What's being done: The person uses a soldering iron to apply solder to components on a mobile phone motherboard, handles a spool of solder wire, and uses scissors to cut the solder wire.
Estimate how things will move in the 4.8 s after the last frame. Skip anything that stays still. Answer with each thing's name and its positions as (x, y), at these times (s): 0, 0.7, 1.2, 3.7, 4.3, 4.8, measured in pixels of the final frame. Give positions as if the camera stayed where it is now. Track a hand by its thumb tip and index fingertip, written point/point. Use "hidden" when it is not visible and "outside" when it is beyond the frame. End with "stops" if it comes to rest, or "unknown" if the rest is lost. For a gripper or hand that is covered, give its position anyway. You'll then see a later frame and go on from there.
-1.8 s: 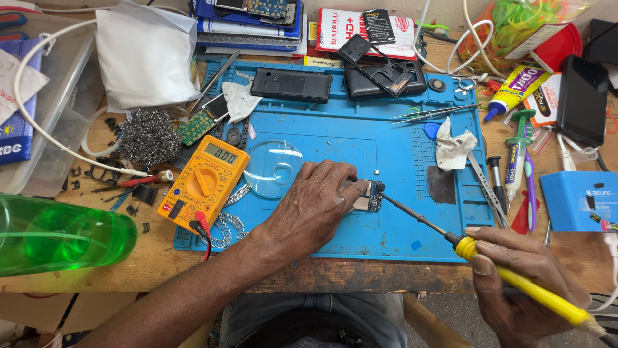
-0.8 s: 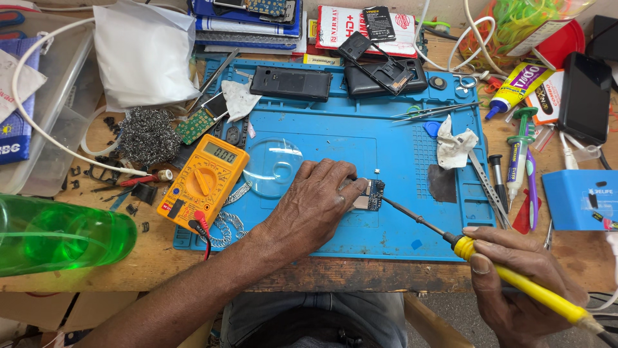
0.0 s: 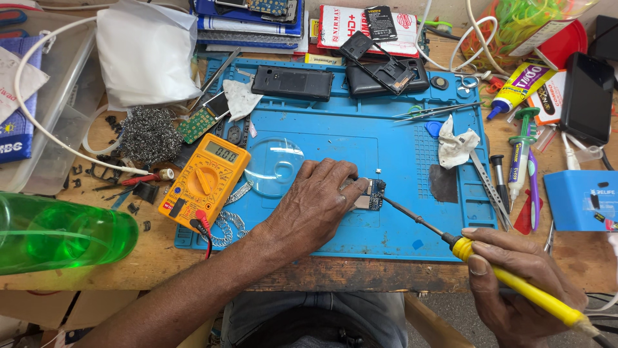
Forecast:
yellow-handled soldering iron: (464, 249) (464, 248) (463, 249) (578, 293) (470, 232) (472, 223)
right hand: (474, 251)/(482, 243) (472, 250)/(481, 242) (470, 252)/(479, 243) (593, 310)/(594, 301) (479, 223)/(482, 216) (483, 214)/(485, 211)

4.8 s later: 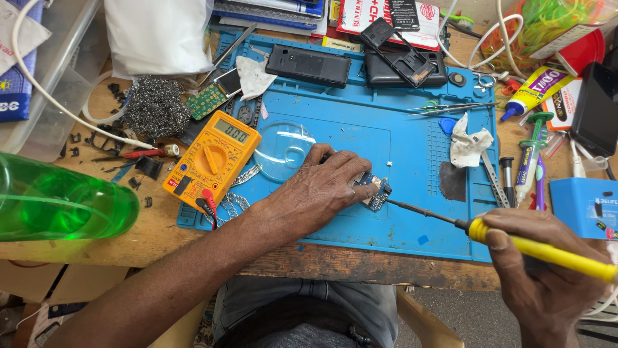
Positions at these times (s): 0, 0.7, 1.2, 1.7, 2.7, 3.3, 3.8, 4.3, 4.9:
right hand: (494, 222)/(496, 219) (502, 223)/(504, 221) (501, 221)/(503, 221) (499, 229)/(498, 227) (501, 229)/(500, 227) (501, 229)/(498, 225) (499, 234)/(500, 230) stops

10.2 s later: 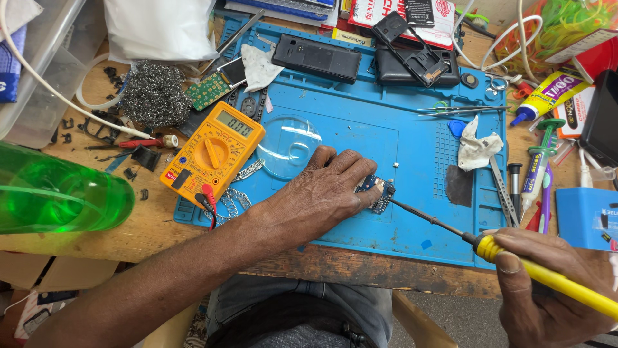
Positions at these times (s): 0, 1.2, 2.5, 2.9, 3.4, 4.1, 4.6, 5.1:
yellow-handled soldering iron: (490, 247) (493, 239) (489, 250) (487, 249) (489, 250) (495, 252) (493, 251) (540, 267)
right hand: (507, 247)/(508, 242) (509, 233)/(506, 229) (509, 247)/(509, 238) (507, 249)/(507, 242) (508, 251)/(508, 245) (512, 248)/(511, 243) (511, 251)/(511, 247) (561, 276)/(550, 264)

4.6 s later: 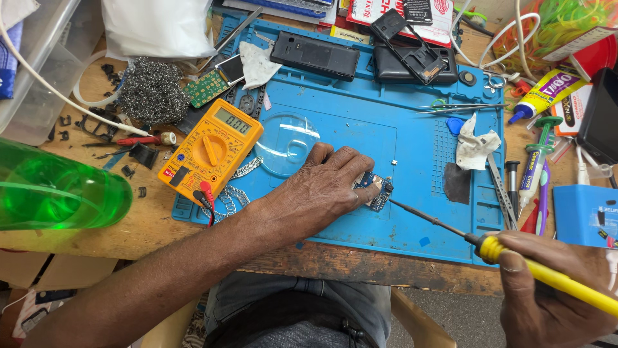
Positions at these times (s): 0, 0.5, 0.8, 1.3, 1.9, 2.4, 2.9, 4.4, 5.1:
yellow-handled soldering iron: (492, 249) (540, 266) outside outside (587, 325) (554, 286) (556, 307) (504, 261) (502, 261)
small blue and white solder wire spool: hidden hidden hidden (285, 204) (325, 216) (374, 226) (409, 239) stops
left hand: (348, 197)/(378, 185) (349, 195)/(376, 189) (350, 208)/(385, 180) (267, 217)/(280, 189) (322, 243)/(329, 215) (351, 249)/(380, 236) (388, 249)/(412, 238) (387, 245)/(404, 233) (383, 243)/(401, 233)
right hand: (511, 250)/(511, 245) (561, 275)/(550, 263) outside outside (537, 275)/(522, 266) (576, 329)/(559, 312) (582, 329)/(572, 311) (520, 259)/(519, 246) (519, 261)/(516, 248)

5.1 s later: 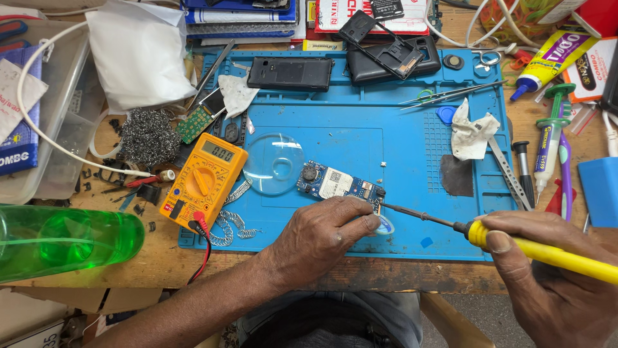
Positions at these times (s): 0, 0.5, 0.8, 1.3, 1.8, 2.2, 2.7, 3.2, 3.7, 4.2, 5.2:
yellow-handled soldering iron: (480, 234) (479, 236) (479, 239) (513, 249) (481, 240) (477, 238) (476, 235) (477, 238) (476, 240) (476, 240) (524, 239)
small blue and white solder wire spool: (382, 225) (383, 227) (383, 229) (383, 224) (382, 225) (381, 225) (380, 225) (381, 226) (381, 226) (381, 228) (349, 209)
left hand: (361, 231)/(376, 219) (361, 232)/(376, 219) (363, 231)/(377, 223) (362, 228)/(377, 220) (360, 230)/(375, 219) (360, 231)/(375, 218) (359, 231)/(375, 218) (360, 231)/(374, 220) (360, 230)/(374, 221) (359, 230)/(373, 222) (342, 220)/(344, 207)
right hand: (496, 231)/(494, 219) (494, 235)/(493, 221) (497, 239)/(497, 225) (539, 257)/(535, 248) (498, 238)/(498, 224) (490, 237)/(492, 225) (489, 233)/(490, 221) (491, 237)/(490, 223) (491, 241)/(491, 226) (491, 240)/(491, 226) (526, 254)/(530, 243)

